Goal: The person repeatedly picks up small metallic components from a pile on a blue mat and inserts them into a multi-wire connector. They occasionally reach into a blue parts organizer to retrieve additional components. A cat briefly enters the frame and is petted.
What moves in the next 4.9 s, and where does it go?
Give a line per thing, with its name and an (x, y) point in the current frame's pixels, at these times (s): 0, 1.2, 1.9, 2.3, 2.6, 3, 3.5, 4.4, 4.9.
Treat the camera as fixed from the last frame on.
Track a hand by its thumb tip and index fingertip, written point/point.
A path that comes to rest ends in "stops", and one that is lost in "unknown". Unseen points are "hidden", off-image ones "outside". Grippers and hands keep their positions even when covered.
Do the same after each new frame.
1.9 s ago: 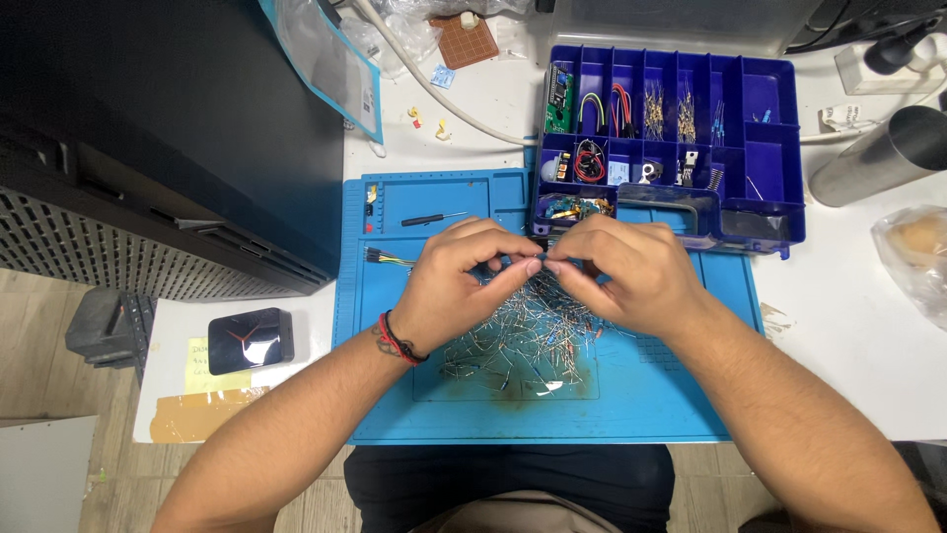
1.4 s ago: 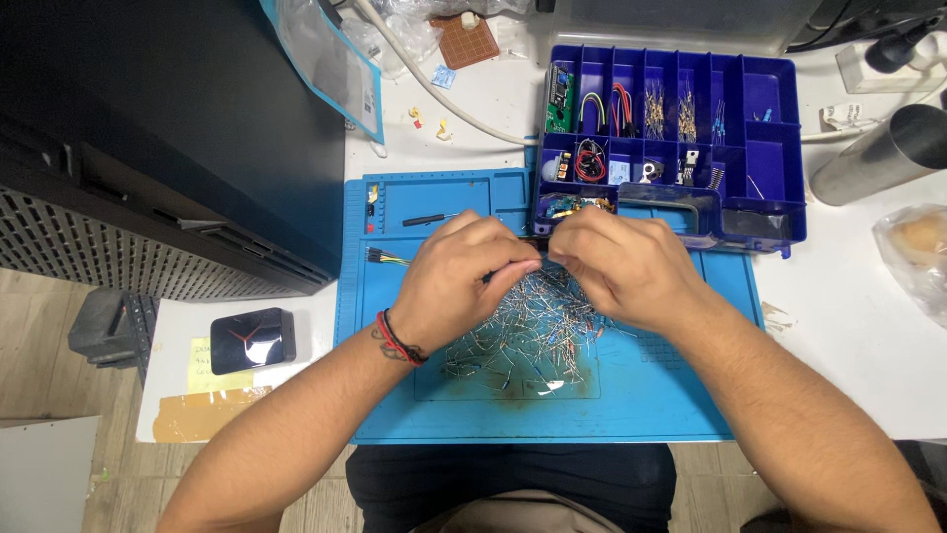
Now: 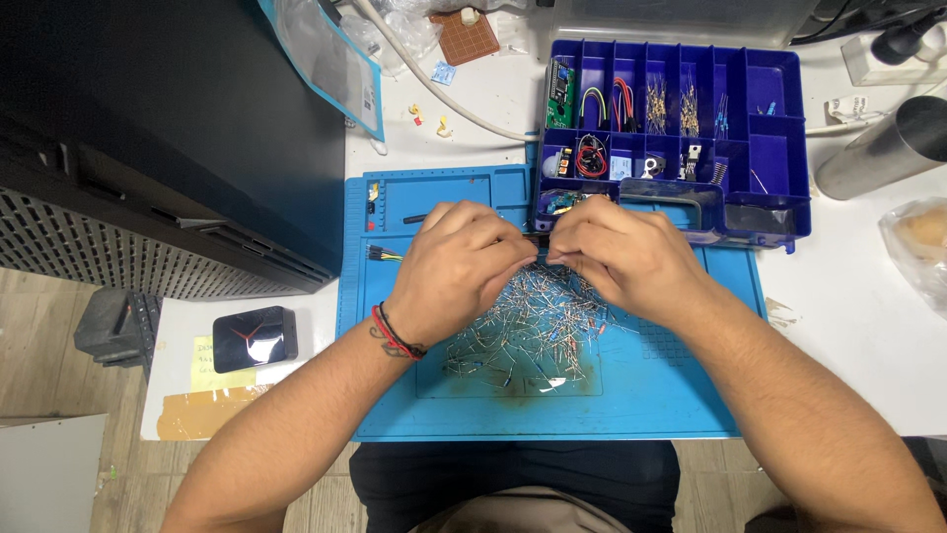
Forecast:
right hand: (554, 246)/(556, 253) (552, 253)/(550, 256) (548, 260)/(555, 264) (550, 257)/(560, 266) (553, 255)/(559, 258) (550, 255)/(555, 258) (539, 262)/(546, 260) (555, 247)/(552, 249) (551, 252)/(549, 252)

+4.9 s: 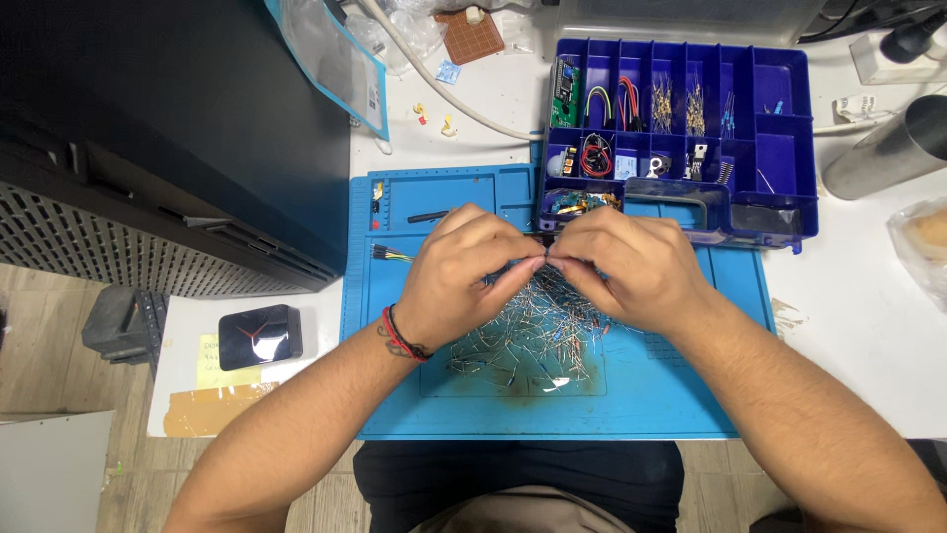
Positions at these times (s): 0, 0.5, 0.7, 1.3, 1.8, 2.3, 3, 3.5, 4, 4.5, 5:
left hand: (537, 257)/(542, 252) (534, 258)/(541, 251) (532, 256)/(540, 251) (533, 259)/(541, 253) (536, 262)/(544, 257) (536, 267)/(540, 261) (540, 269)/(547, 263) (539, 269)/(543, 263) (536, 254)/(546, 235) (530, 245)/(534, 222) (482, 212)/(493, 192)
right hand: (556, 251)/(554, 251) (560, 245)/(558, 254) (560, 244)/(558, 253) (553, 257)/(551, 249) (553, 257)/(546, 256) (543, 282)/(538, 216) (548, 257)/(545, 251) (549, 267)/(545, 229) (556, 255)/(558, 192) (670, 125)/(703, 32) (607, 197)/(643, 187)

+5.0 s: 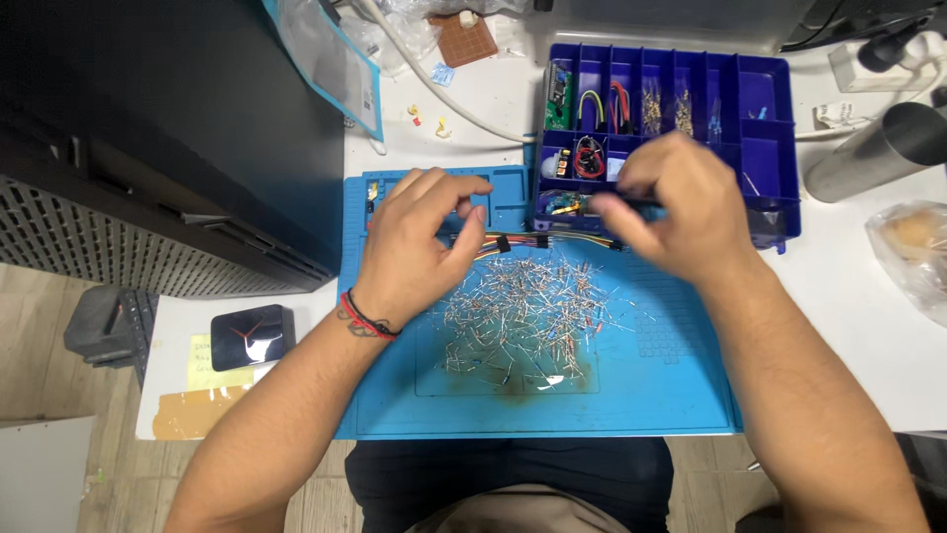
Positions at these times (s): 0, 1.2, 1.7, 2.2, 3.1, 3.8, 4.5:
rainbow ribbon jumper cable with yellow-green edge: (496, 235) (536, 190) (493, 217) (539, 236) (514, 237) (513, 270) (545, 256)
left hand: (478, 213)/(489, 193) (478, 209)/(467, 198) (506, 246)/(519, 223) (518, 258)/(550, 274) (478, 219)/(512, 244) (521, 282)/(527, 233) (532, 276)/(533, 251)
right hand: (599, 199)/(633, 189) (604, 206)/(611, 207) (519, 322)/(513, 268) (546, 269)/(532, 250) (521, 279)/(532, 254) (539, 276)/(534, 232) (547, 255)/(543, 244)

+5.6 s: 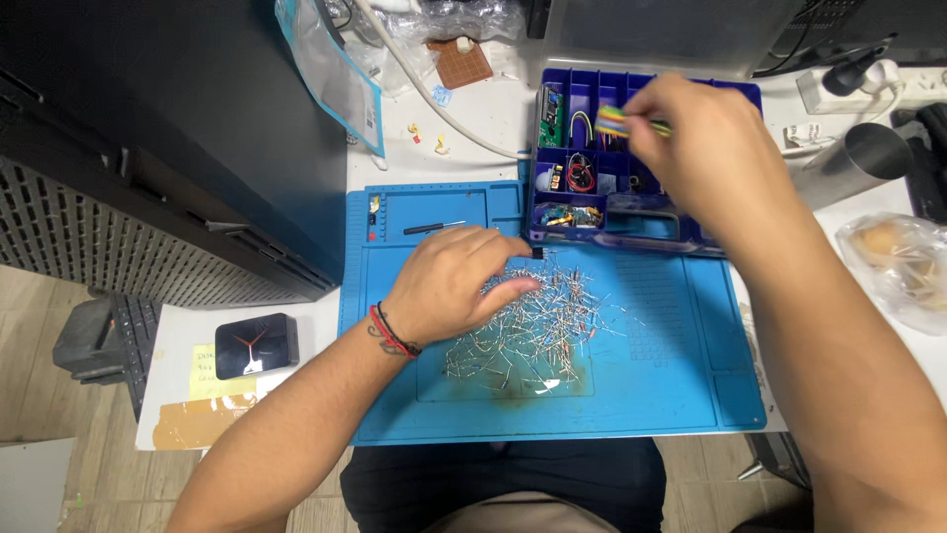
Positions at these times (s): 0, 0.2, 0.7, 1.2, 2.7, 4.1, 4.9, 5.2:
rainbow ribbon jumper cable with yellow-green edge: (618, 123) (587, 129) (582, 119) (576, 110) (582, 116) stops
left hand: (536, 289)/(524, 256) (534, 289)/(520, 264) (533, 289)/(505, 282) (535, 291)/(503, 283) (535, 292)/(494, 285) (487, 271)/(483, 264) (490, 266)/(487, 263) (486, 276)/(480, 266)
right hand: (637, 128)/(634, 113) (616, 122)/(610, 136) (571, 112)/(589, 108) (580, 122)/(574, 100) (583, 136)/(574, 100) (577, 257)/(577, 257) (581, 288)/(577, 267) (569, 305)/(564, 292)

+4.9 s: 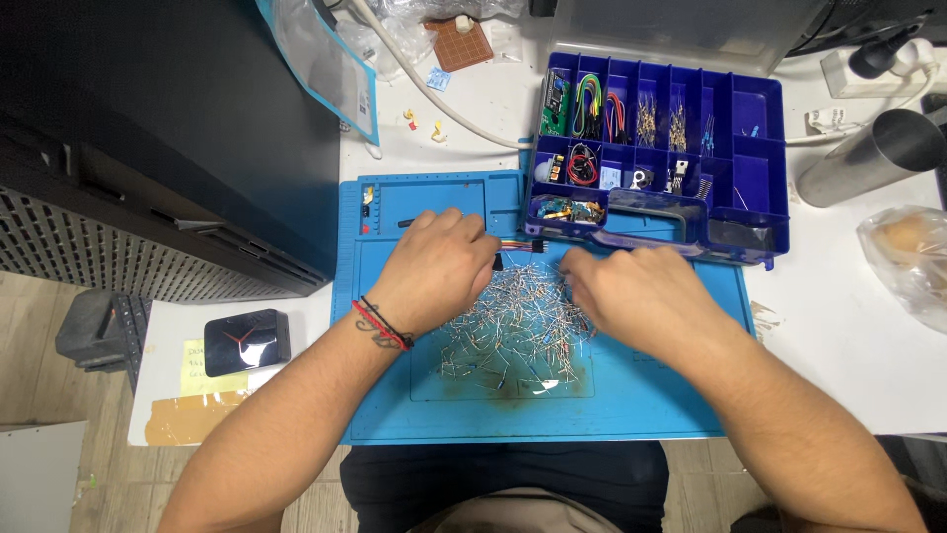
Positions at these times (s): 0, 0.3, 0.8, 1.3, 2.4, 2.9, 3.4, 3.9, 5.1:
small resistor with thin wire leads: hidden hidden hidden hidden hidden hidden (511, 277) (521, 271) (532, 270)
orange-striped jumper cable with black connectors: (493, 262) (488, 262) (496, 244) (486, 251) (466, 258) (488, 257) hidden hidden hidden
left hand: (488, 260)/(484, 256) (483, 270)/(477, 260) (476, 250)/(480, 246) (473, 261)/(473, 252) (450, 264)/(449, 258) (467, 254)/(466, 255) (505, 293)/(495, 282) (526, 296)/(525, 263) (533, 279)/(542, 248)
right hand: (582, 284)/(579, 262) (569, 303)/(565, 288) (520, 317)/(512, 296) (531, 274)/(517, 257) (499, 329)/(500, 283) (515, 311)/(492, 297) (523, 278)/(510, 254) (524, 273)/(527, 257) (542, 263)/(537, 263)

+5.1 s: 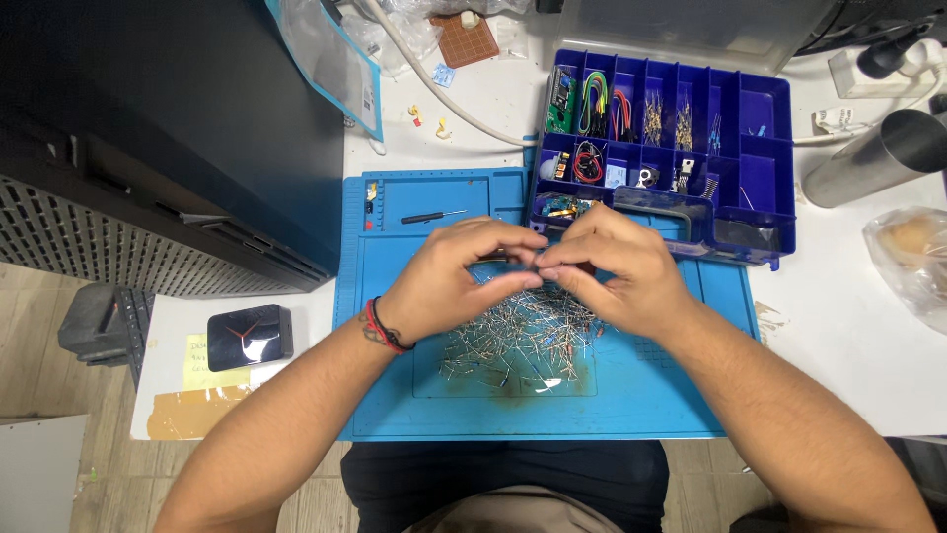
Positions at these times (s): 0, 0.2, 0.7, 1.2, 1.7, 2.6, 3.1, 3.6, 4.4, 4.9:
left hand: (538, 277)/(548, 246) (539, 273)/(546, 251) (535, 265)/(542, 260) (538, 264)/(545, 262) (534, 267)/(541, 263) (535, 265)/(539, 261) (531, 263)/(540, 259) (530, 258)/(535, 256) (535, 269)/(536, 270) (529, 257)/(529, 260)

